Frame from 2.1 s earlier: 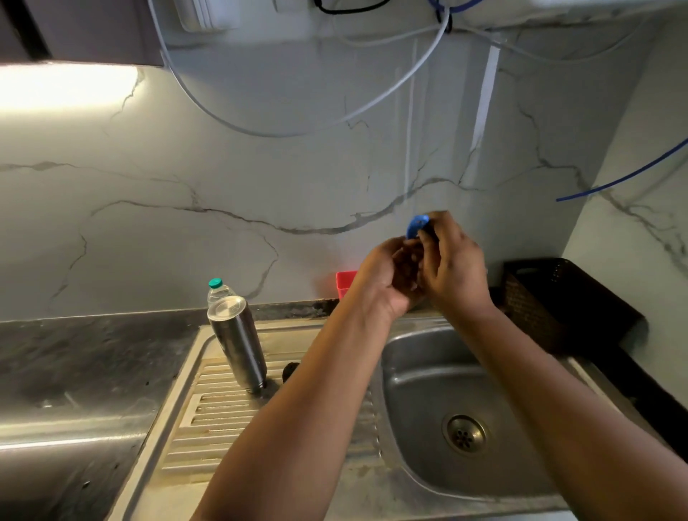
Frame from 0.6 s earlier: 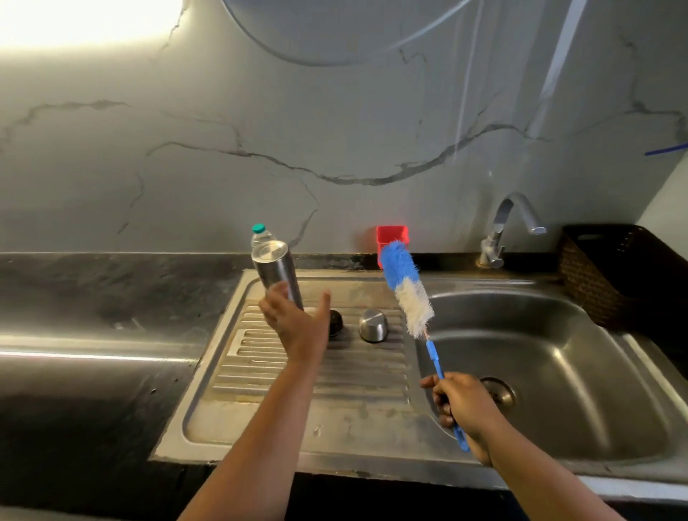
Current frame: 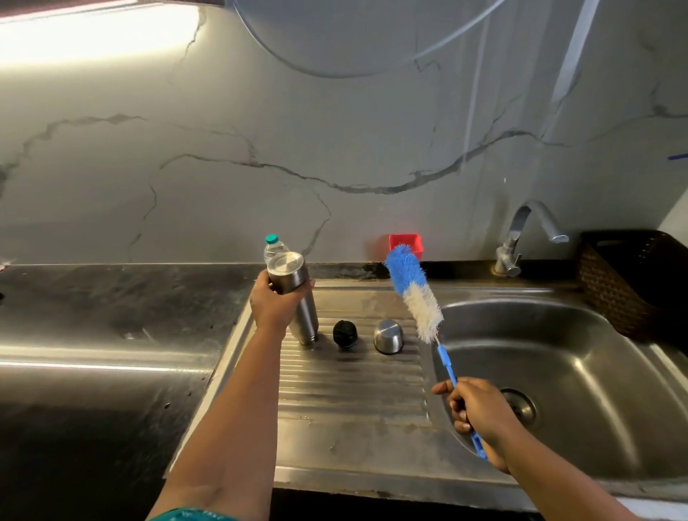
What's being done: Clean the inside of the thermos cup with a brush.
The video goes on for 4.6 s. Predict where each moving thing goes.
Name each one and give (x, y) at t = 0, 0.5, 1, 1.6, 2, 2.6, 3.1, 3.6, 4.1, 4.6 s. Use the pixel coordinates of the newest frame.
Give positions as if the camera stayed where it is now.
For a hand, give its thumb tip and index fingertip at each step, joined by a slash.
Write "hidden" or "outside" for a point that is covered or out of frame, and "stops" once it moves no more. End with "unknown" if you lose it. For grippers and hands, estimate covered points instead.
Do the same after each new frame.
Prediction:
stainless steel thermos: (296, 299) (315, 266) (355, 267) (421, 262) (450, 268) (442, 260) (441, 265) (459, 278) (428, 262) (425, 275)
blue and white bottle brush: (434, 335) (455, 331) (469, 327) (488, 339) (486, 302) (503, 347) (504, 351) (495, 334) (532, 347) (517, 347)
left hand: (313, 283)/(281, 269) (322, 244)/(286, 233) (353, 233)/(319, 223) (400, 221)/(387, 226) (431, 225)/(412, 231) (421, 228)/(400, 225) (418, 234)/(396, 231) (456, 235)/(416, 231) (386, 221)/(378, 230) (377, 225)/(386, 241)
right hand: (460, 399)/(437, 398) (476, 383)/(456, 392) (492, 372)/(471, 385) (514, 402)/(501, 407) (510, 358)/(499, 363) (527, 399)/(512, 410) (527, 398)/(520, 418) (520, 389)/(507, 395) (572, 397)/(562, 400) (559, 397)/(551, 413)

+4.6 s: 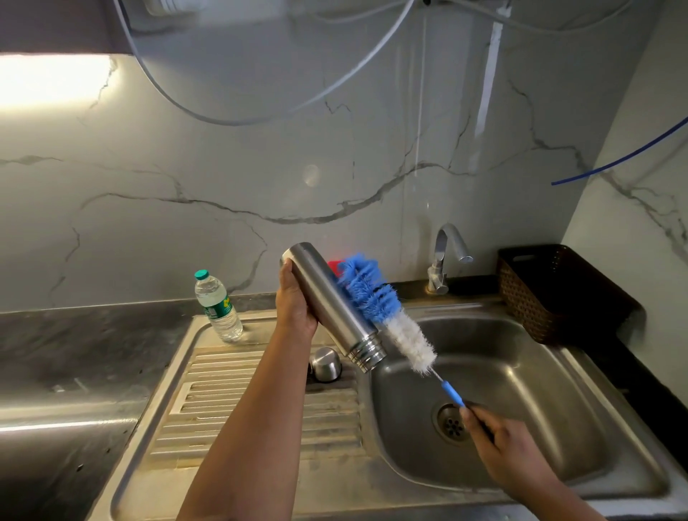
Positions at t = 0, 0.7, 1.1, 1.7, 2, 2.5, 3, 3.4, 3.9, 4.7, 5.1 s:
stainless steel thermos: (330, 305) (334, 313) (311, 306) (340, 317) (323, 305) (329, 307) (320, 300) (312, 293) (320, 301) (333, 302) (334, 295)
blue and white bottle brush: (428, 366) (413, 352) (419, 369) (406, 348) (408, 354) (400, 342) (396, 335) (398, 345) (400, 331) (382, 314) (382, 303)
left hand: (294, 257)/(309, 270) (308, 264)/(312, 279) (281, 260)/(287, 274) (318, 261)/(325, 272) (293, 255)/(300, 268) (289, 258)/(300, 269) (278, 258)/(294, 270) (263, 268)/(282, 274) (309, 260)/(305, 270) (308, 258)/(314, 264) (306, 258)/(319, 269)
right hand: (462, 411)/(460, 428) (445, 393)/(445, 410) (452, 405)/(450, 420) (434, 391)/(433, 402) (439, 395)/(435, 406) (432, 385)/(435, 404) (429, 372)/(428, 383) (432, 381)/(430, 390) (432, 368)/(425, 378) (420, 358)/(425, 376) (409, 344)/(412, 361)

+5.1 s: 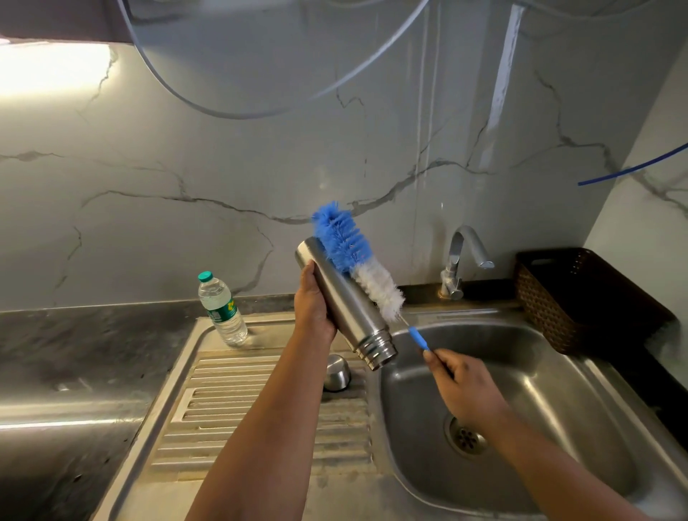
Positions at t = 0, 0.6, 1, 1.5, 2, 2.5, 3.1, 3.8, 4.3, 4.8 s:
stainless steel thermos: (344, 302) (345, 294) (334, 295) (332, 293) (350, 311) (333, 289) (333, 289) (347, 286) (351, 293) (346, 287)
blue and white bottle brush: (397, 312) (398, 310) (407, 334) (407, 337) (407, 334) (419, 349) (402, 328) (398, 303) (396, 303) (415, 314)
left hand: (315, 262)/(328, 273) (334, 256)/(336, 262) (329, 253)/(334, 263) (322, 255)/(330, 265) (340, 254)/(357, 269) (312, 252)/(335, 265) (329, 260)/(329, 271) (337, 253)/(345, 263) (343, 259)/(344, 273) (337, 266)/(334, 267)
right hand: (427, 357)/(429, 375) (426, 357)/(429, 378) (433, 369)/(438, 388) (440, 380)/(437, 393) (438, 374)/(435, 390) (447, 394)/(438, 402) (431, 371)/(430, 386) (426, 346)/(418, 356) (428, 344)/(422, 362) (444, 355)/(435, 371)

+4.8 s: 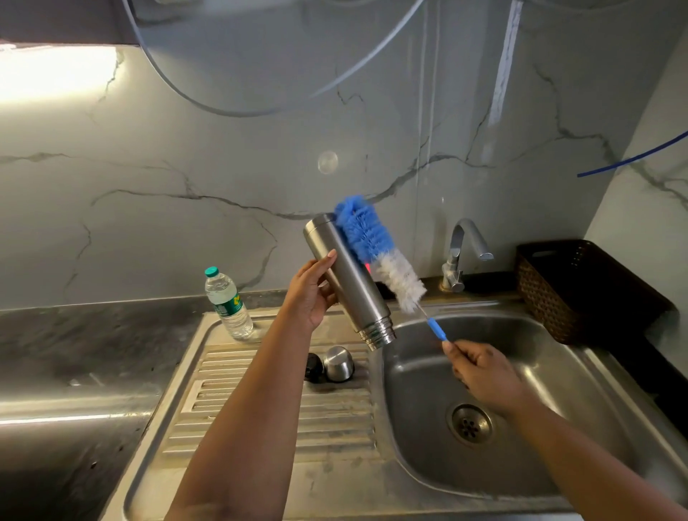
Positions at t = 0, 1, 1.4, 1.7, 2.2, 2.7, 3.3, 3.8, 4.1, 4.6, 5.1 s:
stainless steel thermos: (348, 279) (347, 284) (339, 282) (356, 280) (354, 289) (356, 283) (348, 280) (356, 282) (347, 286) (328, 288) (325, 286)
blue and white bottle brush: (416, 304) (415, 309) (437, 340) (420, 309) (428, 318) (425, 305) (421, 318) (426, 319) (425, 323) (427, 335) (424, 333)
left hand: (340, 259)/(337, 261) (343, 259)/(336, 260) (330, 259)/(331, 259) (339, 256)/(336, 257) (344, 262)/(337, 259) (347, 265)/(340, 246) (331, 256)/(332, 254) (335, 255)/(343, 267) (346, 264)/(333, 277) (330, 273)/(298, 289) (326, 272)/(298, 288)
right hand: (444, 343)/(435, 358) (447, 349)/(442, 367) (467, 376)/(453, 379) (451, 349)/(441, 360) (465, 363)/(459, 379) (452, 347)/(451, 367) (452, 361)/(446, 376) (456, 359)/(449, 371) (459, 365)/(451, 376) (455, 376)/(444, 347) (445, 381)/(437, 350)

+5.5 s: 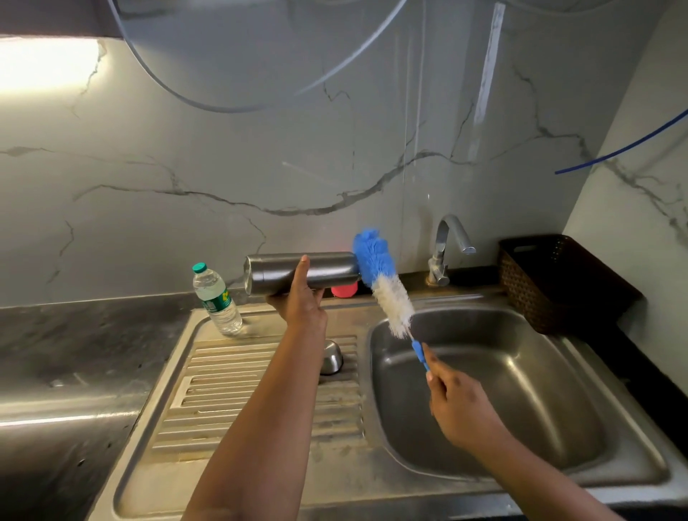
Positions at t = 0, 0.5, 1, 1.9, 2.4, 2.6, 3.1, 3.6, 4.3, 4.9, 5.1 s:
stainless steel thermos: (306, 272) (300, 272) (307, 273) (311, 250) (315, 242) (305, 248) (309, 248) (316, 240) (313, 236) (303, 260) (303, 258)
blue and white bottle brush: (406, 329) (414, 334) (419, 331) (420, 310) (415, 291) (423, 302) (412, 281) (419, 280) (418, 266) (418, 308) (414, 299)
left hand: (310, 257)/(283, 273) (301, 248)/(284, 264) (303, 256)/(293, 273) (310, 249)/(297, 247) (315, 243)/(300, 242) (294, 244)/(293, 245) (312, 245)/(298, 241) (319, 243)/(301, 231) (310, 237)/(302, 231) (298, 244)/(289, 261) (301, 243)/(291, 258)
right hand: (429, 373)/(420, 341) (441, 373)/(430, 334) (445, 372)/(434, 335) (447, 351)/(435, 318) (440, 326)/(433, 300) (449, 345)/(438, 311) (438, 313)/(429, 286) (443, 315)/(434, 292) (439, 300)/(432, 277) (447, 349)/(434, 321) (442, 330)/(431, 307)

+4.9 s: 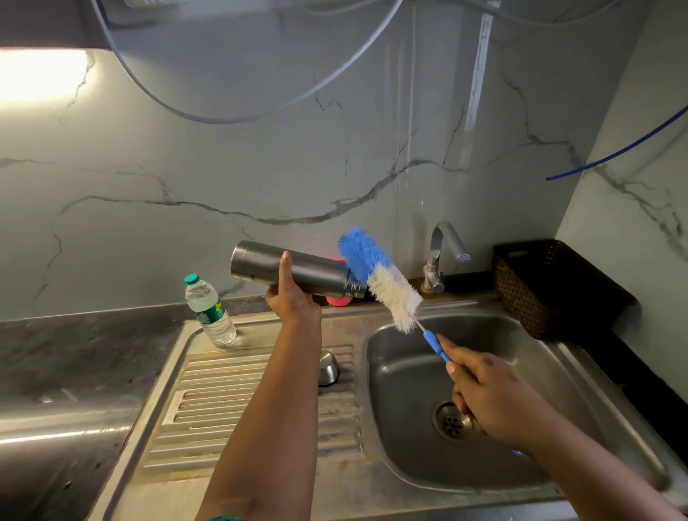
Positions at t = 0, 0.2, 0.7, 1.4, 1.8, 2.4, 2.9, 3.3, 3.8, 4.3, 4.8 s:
stainless steel thermos: (297, 271) (298, 269) (302, 262) (306, 255) (302, 257) (309, 252) (310, 253) (293, 256) (297, 253) stops
blue and white bottle brush: (414, 319) (410, 309) (413, 312) (411, 288) (414, 292) (418, 288) (414, 292) (414, 305) (414, 303) (416, 304) (416, 309)
left hand: (292, 254)/(283, 272) (295, 254)/(285, 268) (301, 253)/(285, 260) (307, 247)/(289, 258) (314, 249)/(293, 257) (323, 254)/(301, 250) (323, 257)/(298, 250) (306, 248)/(280, 260) (311, 251)/(287, 249) (318, 252)/(294, 241) (317, 252)/(295, 244)
right hand: (444, 361)/(431, 331) (439, 341)/(427, 317) (439, 349)/(429, 318) (436, 322)/(427, 300) (441, 322)/(431, 299) (442, 319)/(433, 296) (440, 327)/(430, 303) (444, 347)/(431, 318) (443, 344)/(433, 318) (445, 342)/(432, 317) (446, 348)/(434, 322)

